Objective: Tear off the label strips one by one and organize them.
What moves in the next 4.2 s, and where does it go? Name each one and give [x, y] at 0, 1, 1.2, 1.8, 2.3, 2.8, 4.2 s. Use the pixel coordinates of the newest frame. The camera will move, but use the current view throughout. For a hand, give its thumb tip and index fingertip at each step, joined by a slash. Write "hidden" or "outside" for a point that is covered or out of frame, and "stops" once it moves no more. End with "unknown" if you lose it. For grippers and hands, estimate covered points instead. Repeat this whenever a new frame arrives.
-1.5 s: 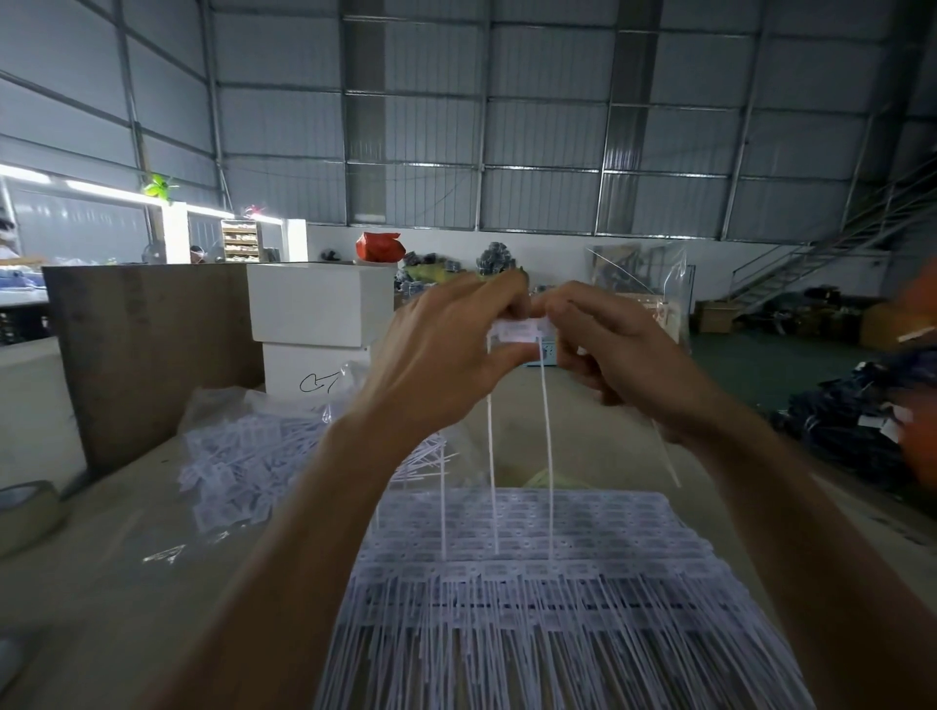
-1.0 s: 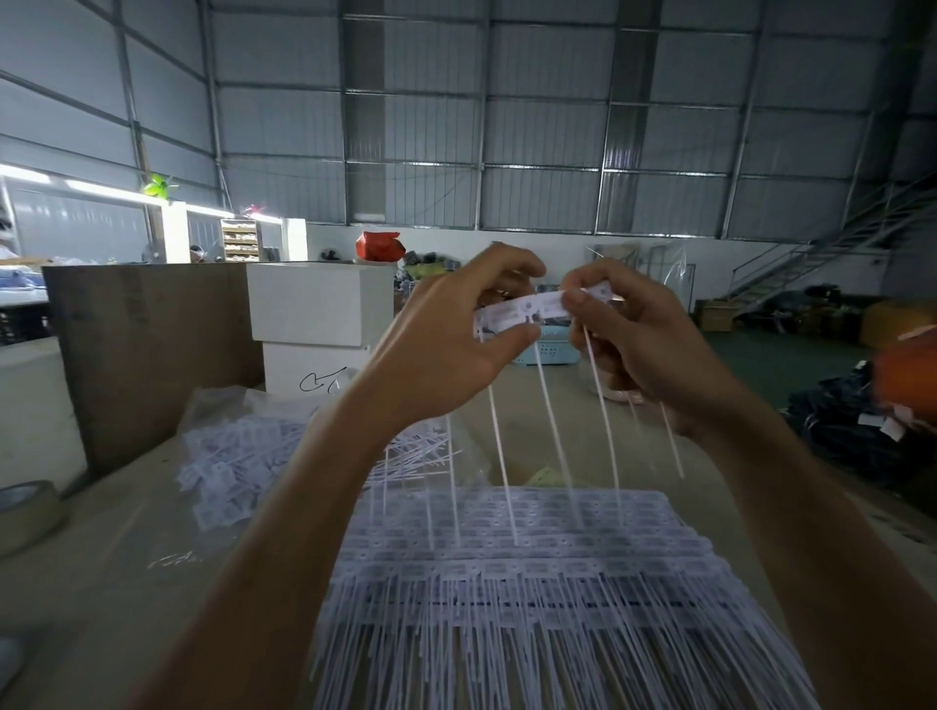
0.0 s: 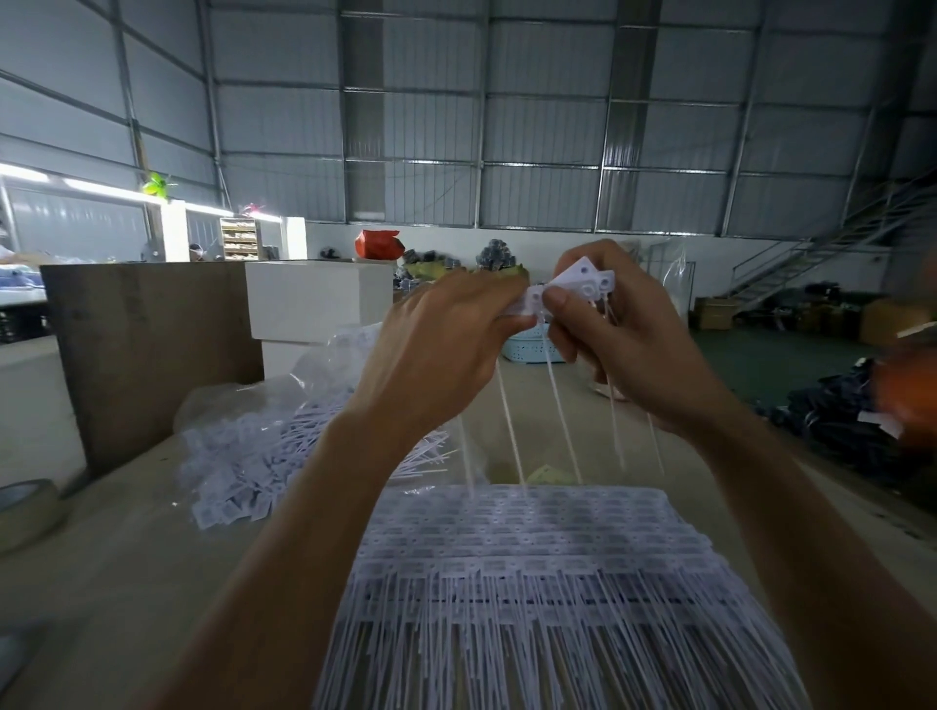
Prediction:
bunch of white label ties: [553, 297] [542, 308] [540, 311] [532, 336] [533, 322] [536, 300] [556, 287]
left hand: [528, 308]/[519, 295] [515, 316]/[526, 347] [512, 317]/[518, 348] [544, 354]/[519, 352] [531, 337]/[531, 322] [505, 319]/[513, 272] [522, 287]/[542, 264]
right hand: [554, 289]/[561, 302] [537, 301]/[535, 314] [535, 305]/[536, 310] [575, 312]/[557, 319] [530, 314]/[528, 333] [561, 286]/[560, 312] [553, 278]/[561, 278]

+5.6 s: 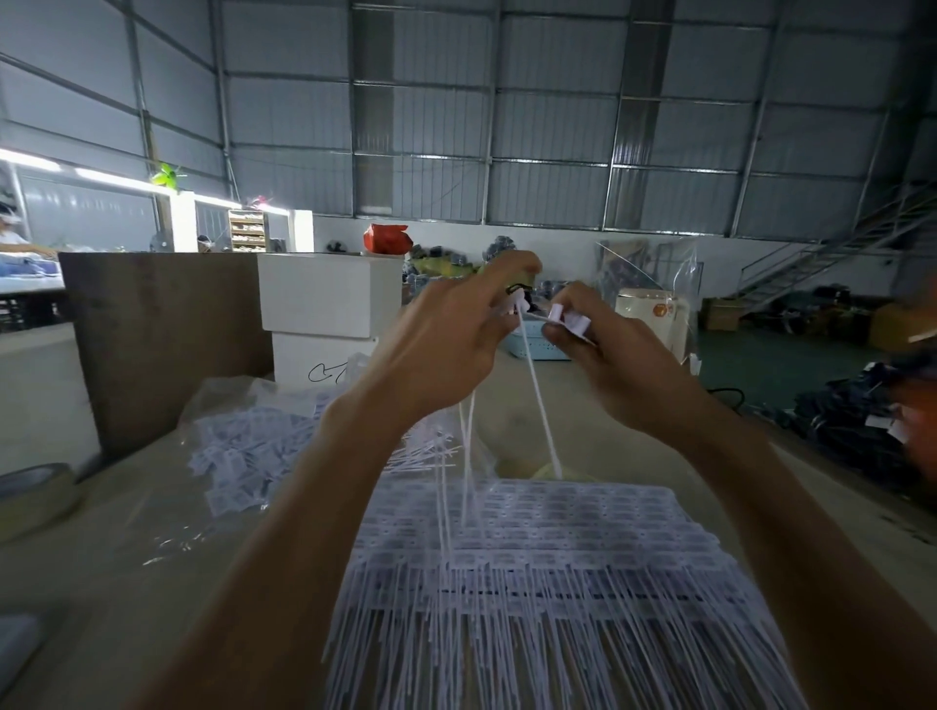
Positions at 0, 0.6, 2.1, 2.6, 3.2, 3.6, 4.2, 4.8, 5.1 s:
bunch of white label ties: [556, 315] [551, 294] [595, 291] [592, 279] [584, 299] [591, 296] [609, 283] [597, 294] [590, 299]
left hand: [510, 315]/[538, 266] [519, 296]/[522, 260] [532, 306]/[539, 331] [543, 301]/[556, 306] [548, 325]/[543, 286] [576, 340]/[537, 309] [554, 328]/[548, 267] [525, 303]/[539, 315] [522, 307]/[534, 308]
right hand: [541, 327]/[557, 332] [558, 296]/[566, 311] [565, 293]/[579, 297] [567, 288]/[569, 276] [572, 289]/[585, 313] [564, 295]/[559, 313] [601, 274]/[589, 288] [575, 289]/[588, 295] [580, 296]/[585, 295]

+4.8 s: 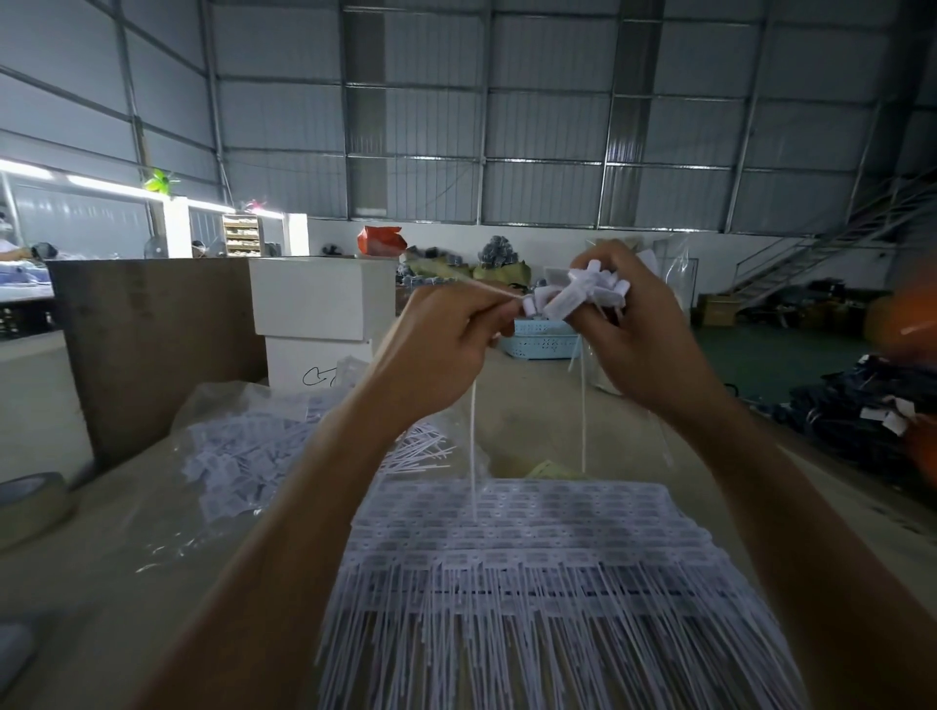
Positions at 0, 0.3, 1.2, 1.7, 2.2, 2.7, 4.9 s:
bunch of white label ties: [580, 291] [574, 297] [561, 301] [591, 286] [576, 297] [575, 295] [571, 305]
left hand: [509, 302]/[523, 314] [506, 305]/[518, 306] [524, 337]/[505, 304] [540, 324]/[522, 304] [502, 322]/[531, 289] [513, 303]/[527, 287] [511, 314]/[516, 328]
right hand: [557, 286]/[571, 293] [565, 293]/[569, 292] [536, 300]/[537, 300] [548, 289]/[561, 288] [542, 303]/[548, 285] [537, 294]/[551, 287] [540, 314]/[539, 280]

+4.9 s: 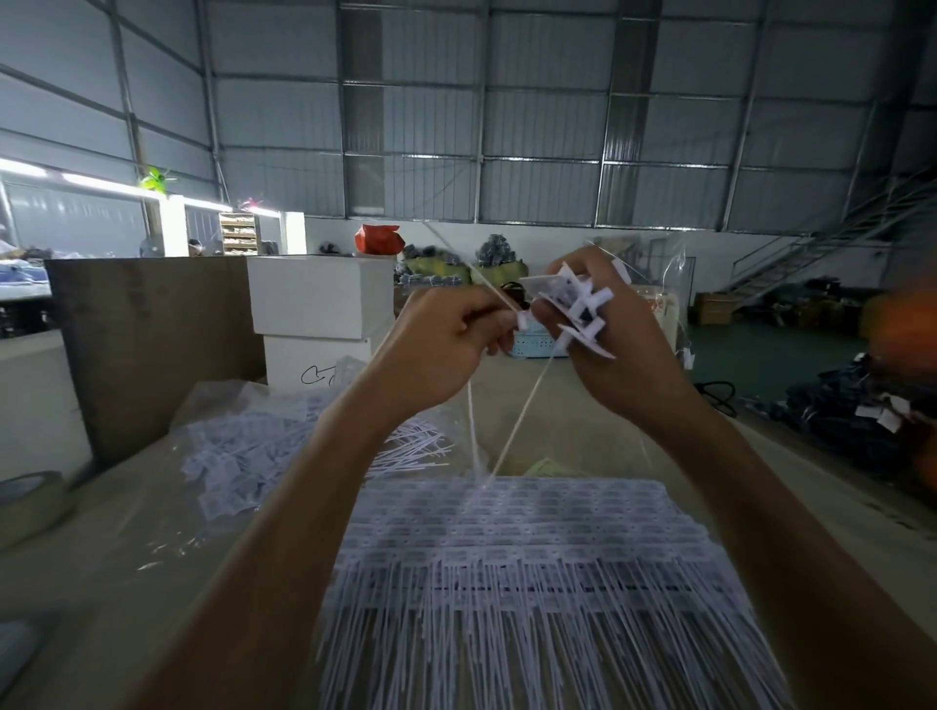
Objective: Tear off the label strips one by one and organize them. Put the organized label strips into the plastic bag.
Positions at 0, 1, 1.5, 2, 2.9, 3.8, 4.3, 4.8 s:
bunch of white label ties: [571, 305] [571, 299] [580, 291] [581, 292] [562, 354] [516, 486] [467, 506] [468, 499]
left hand: [512, 314]/[517, 328] [520, 308]/[529, 275] [501, 288]/[515, 288] [503, 273]/[512, 304] [547, 358]/[542, 295] [564, 492]/[517, 408] [466, 473]/[480, 435] [480, 459]/[502, 432]
right hand: [540, 313]/[540, 280] [555, 287]/[539, 299] [549, 283]/[543, 294] [548, 283]/[545, 278] [526, 351]/[519, 338] [501, 520]/[537, 429] [423, 567]/[542, 446] [419, 574]/[483, 450]

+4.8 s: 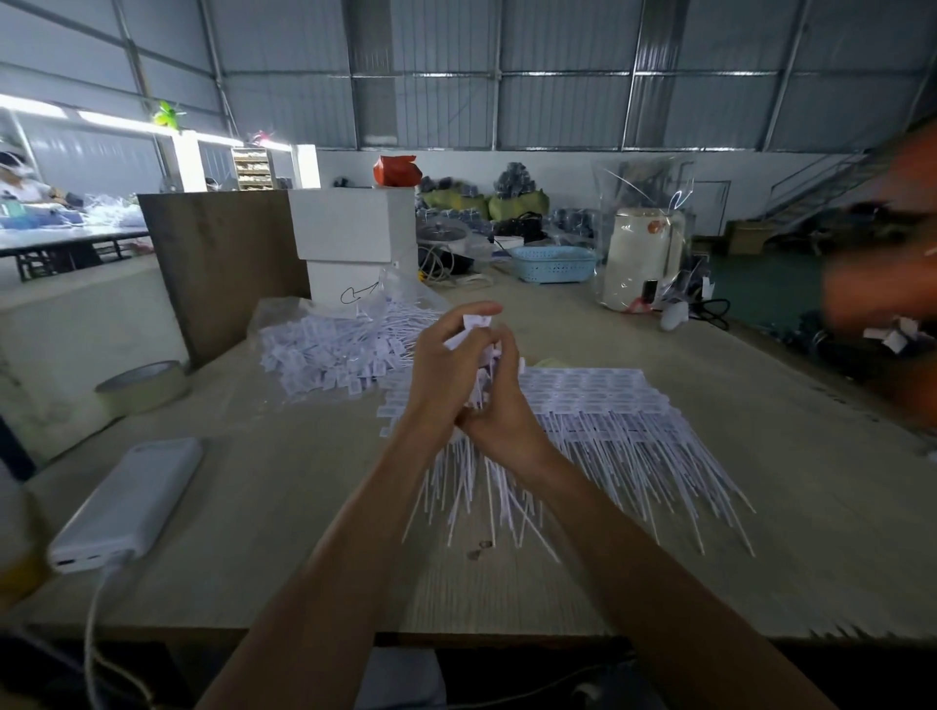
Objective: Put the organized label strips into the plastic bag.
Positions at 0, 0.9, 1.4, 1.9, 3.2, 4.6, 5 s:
bunch of white label ties: [479, 356] [490, 341] [618, 306] [604, 313] [542, 351] [498, 327] [492, 266]
single white label tie: hidden [503, 553] [503, 553] [487, 560] [463, 418] hidden hidden
left hand: [486, 326]/[501, 306] [523, 330]/[512, 292] [506, 516]/[515, 477] [476, 515]/[481, 498] [463, 394]/[467, 389] [469, 340]/[469, 326] [444, 270]/[440, 251]
right hand: [447, 406]/[490, 327] [473, 360]/[467, 348] [576, 296]/[554, 309] [567, 323]/[553, 340] [509, 369]/[497, 398] [478, 335]/[476, 362] [473, 282]/[476, 320]

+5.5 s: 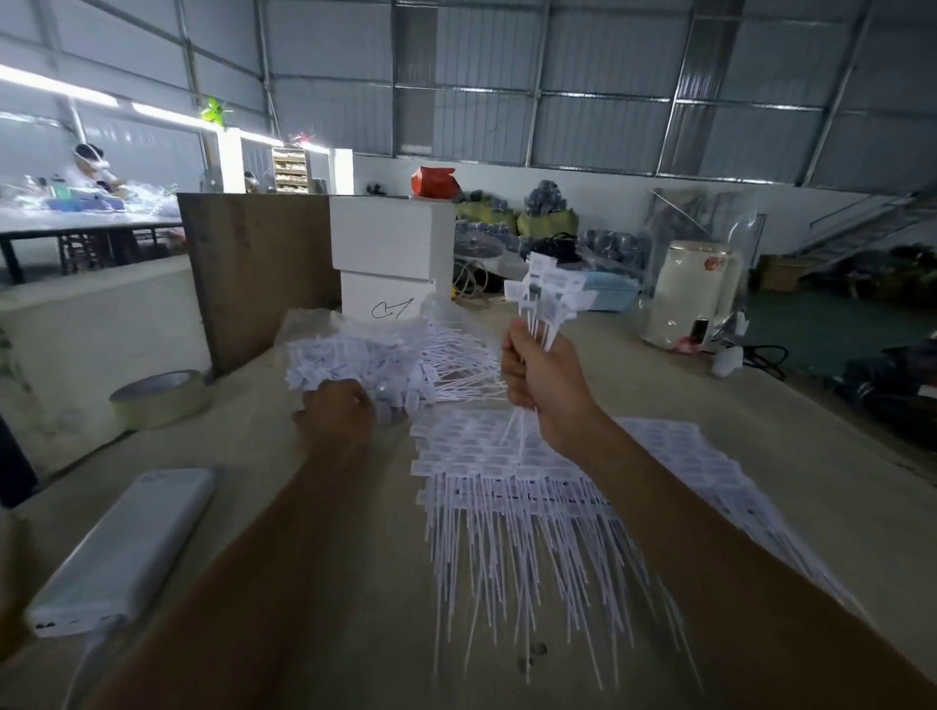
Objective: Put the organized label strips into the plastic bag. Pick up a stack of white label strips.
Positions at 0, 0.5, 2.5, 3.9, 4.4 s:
bunch of white label ties: [545, 310] [424, 319] hidden hidden hidden
clear plastic bag of labels: [392, 362] [388, 361] [375, 346] [421, 361] [421, 361]
long strip of white label ties: hidden hidden hidden [586, 460] [589, 400]
left hand: [357, 399]/[363, 398] [344, 338]/[354, 342] [338, 299]/[356, 291] [515, 457]/[491, 451] [466, 373]/[464, 380]
right hand: [515, 319]/[511, 351] [395, 330]/[402, 344] [358, 384]/[356, 332] [672, 465]/[681, 459] [743, 424]/[727, 410]

